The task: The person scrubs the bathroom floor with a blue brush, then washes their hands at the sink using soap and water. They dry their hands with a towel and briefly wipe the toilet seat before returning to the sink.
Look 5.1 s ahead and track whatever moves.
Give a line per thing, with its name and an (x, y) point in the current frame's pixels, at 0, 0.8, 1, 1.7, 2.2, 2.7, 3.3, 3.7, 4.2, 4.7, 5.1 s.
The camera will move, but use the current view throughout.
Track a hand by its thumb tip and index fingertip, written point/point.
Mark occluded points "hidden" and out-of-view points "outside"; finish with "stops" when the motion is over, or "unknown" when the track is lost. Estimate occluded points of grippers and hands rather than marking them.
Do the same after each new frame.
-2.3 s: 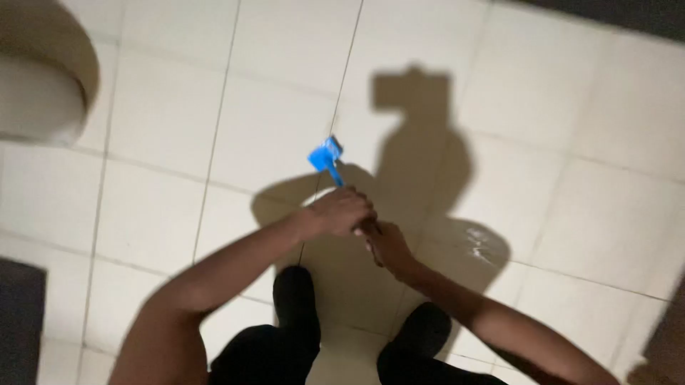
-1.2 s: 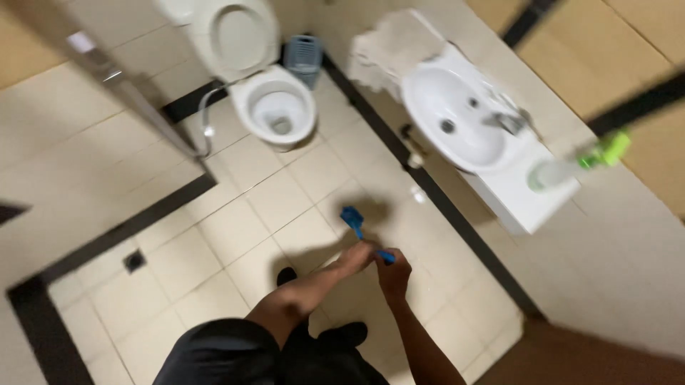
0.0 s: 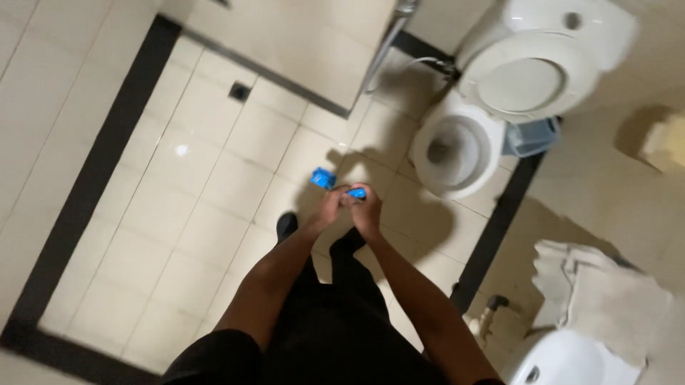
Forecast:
blue scrub brush: (336, 186) (320, 158) (322, 153) (332, 134) (336, 122) (337, 114) (331, 143) stops
left hand: (348, 198)/(354, 189) (321, 143)/(321, 137) (324, 141)/(324, 131) (333, 121)/(333, 118) (331, 114)/(332, 111) (336, 108)/(330, 97) (353, 142)/(346, 128) (360, 147)/(357, 133) (374, 131)/(378, 112) (421, 37)/(431, 3) (425, 8)/outside
right hand: (344, 197)/(353, 189) (318, 135)/(321, 134) (323, 127)/(325, 129) (335, 111)/(336, 112) (334, 105)/(336, 106) (337, 102)/(338, 100) (356, 138)/(367, 133) (363, 135)/(376, 129) (380, 118)/(390, 112) (420, 30)/(435, 6) outside

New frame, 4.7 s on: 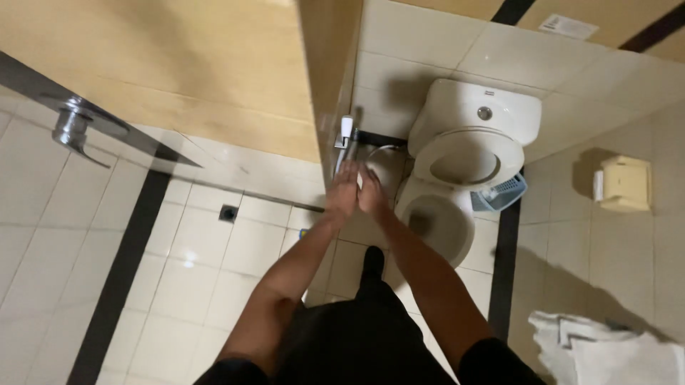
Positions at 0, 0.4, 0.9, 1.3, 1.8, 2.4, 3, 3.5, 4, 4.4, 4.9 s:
white bidet sprayer with hose: (347, 129) (347, 129) (348, 129) (356, 113) (429, 134) (472, 273) outside outside outside outside outside
left hand: (355, 188)/(354, 162) (349, 171)/(343, 136) (347, 165)/(344, 135) (356, 152)/(354, 120) (408, 168)/(424, 140) (451, 276)/(474, 273) outside outside outside outside outside
right hand: (353, 181)/(360, 160) (342, 150)/(345, 132) (340, 153)/(340, 134) (347, 140)/(347, 121) (399, 161)/(412, 142) (437, 269)/(455, 265) (409, 371)/(418, 377) (389, 373)/outside (364, 379)/outside (367, 381)/outside (400, 378)/outside

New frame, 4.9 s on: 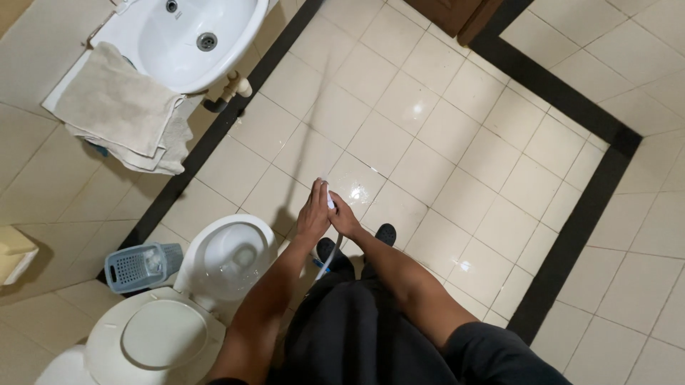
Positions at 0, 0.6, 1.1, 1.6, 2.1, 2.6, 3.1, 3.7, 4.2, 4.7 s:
white bidet sprayer with hose: (329, 199) (334, 220) (342, 226) (317, 225) (324, 226) (338, 226) (345, 229) (351, 231) stops
left hand: (331, 208)/(324, 182) (335, 231)/(332, 207) (343, 240)/(337, 217) (323, 236)/(311, 213) (328, 238)/(320, 214) (336, 236)/(335, 213) (341, 239)/(343, 212) (347, 240)/(349, 215) (351, 241)/(353, 215) (353, 239)/(353, 214)
right hand: (326, 208)/(326, 189) (330, 231)/(334, 213) (335, 237)/(338, 218) (311, 238)/(315, 218) (318, 238)/(324, 218) (332, 236)/(337, 217) (339, 236)/(345, 219) (344, 238)/(349, 223) (347, 238)/(353, 222) (347, 237)/(355, 221)

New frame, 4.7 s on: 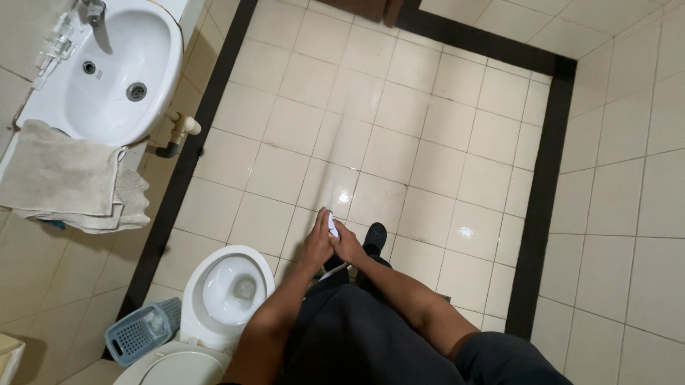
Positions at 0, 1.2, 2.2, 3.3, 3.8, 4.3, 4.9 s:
white bidet sprayer with hose: (332, 226) (337, 224) (325, 198) (347, 211) (352, 217) (356, 220) (362, 224)
left hand: (334, 233)/(327, 210) (341, 236)/(334, 209) (324, 206)/(321, 179) (345, 220)/(347, 195) (351, 227)/(352, 200) (354, 229)/(356, 203) (359, 234)/(364, 208)
right hand: (328, 234)/(331, 217) (333, 235)/(338, 216) (321, 205)/(326, 188) (341, 219)/(346, 202) (346, 223)/(352, 209) (349, 225)/(355, 212) (355, 229)/(360, 217)

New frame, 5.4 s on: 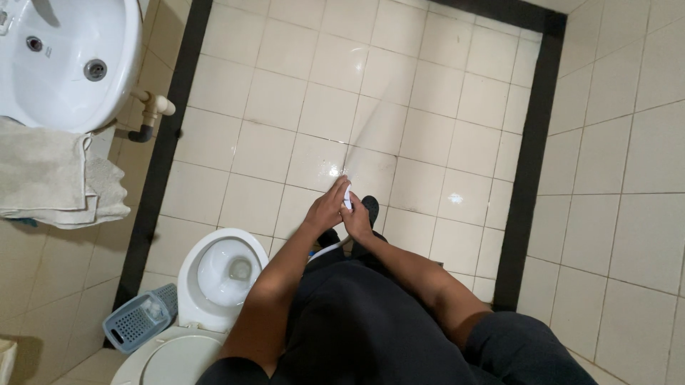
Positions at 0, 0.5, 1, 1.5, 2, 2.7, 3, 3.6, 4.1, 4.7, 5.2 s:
white bidet sprayer with hose: (348, 199) (344, 203) (347, 200) (347, 201) (350, 202) (359, 204) (362, 204) (321, 193) (293, 192) (259, 236) (253, 287)
left hand: (346, 209)/(347, 181) (344, 209)/(345, 183) (343, 214)/(347, 186) (351, 204)/(347, 185) (352, 211)/(350, 187) (353, 215)/(362, 189) (355, 216)/(365, 189) (317, 202)/(315, 174) (294, 190)/(282, 176) (261, 234)/(242, 241) unknown
right hand: (341, 205)/(346, 190) (339, 209)/(344, 193) (341, 209)/(348, 194) (340, 210)/(348, 197) (342, 211)/(352, 198) (351, 211)/(361, 201) (354, 212)/(362, 200) (316, 202)/(314, 188) (295, 201)/(284, 192) unknown

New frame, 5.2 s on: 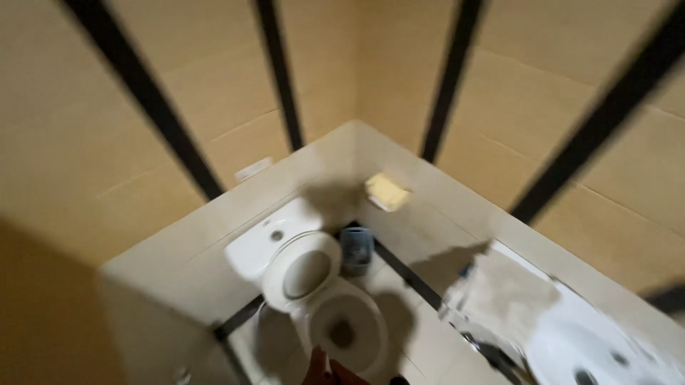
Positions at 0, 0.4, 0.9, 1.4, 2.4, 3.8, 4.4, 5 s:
white bidet sprayer with hose: (327, 369) (304, 382) outside outside outside outside outside outside
right hand: (317, 366)/(321, 353) outside/(302, 381) outside outside outside outside outside outside

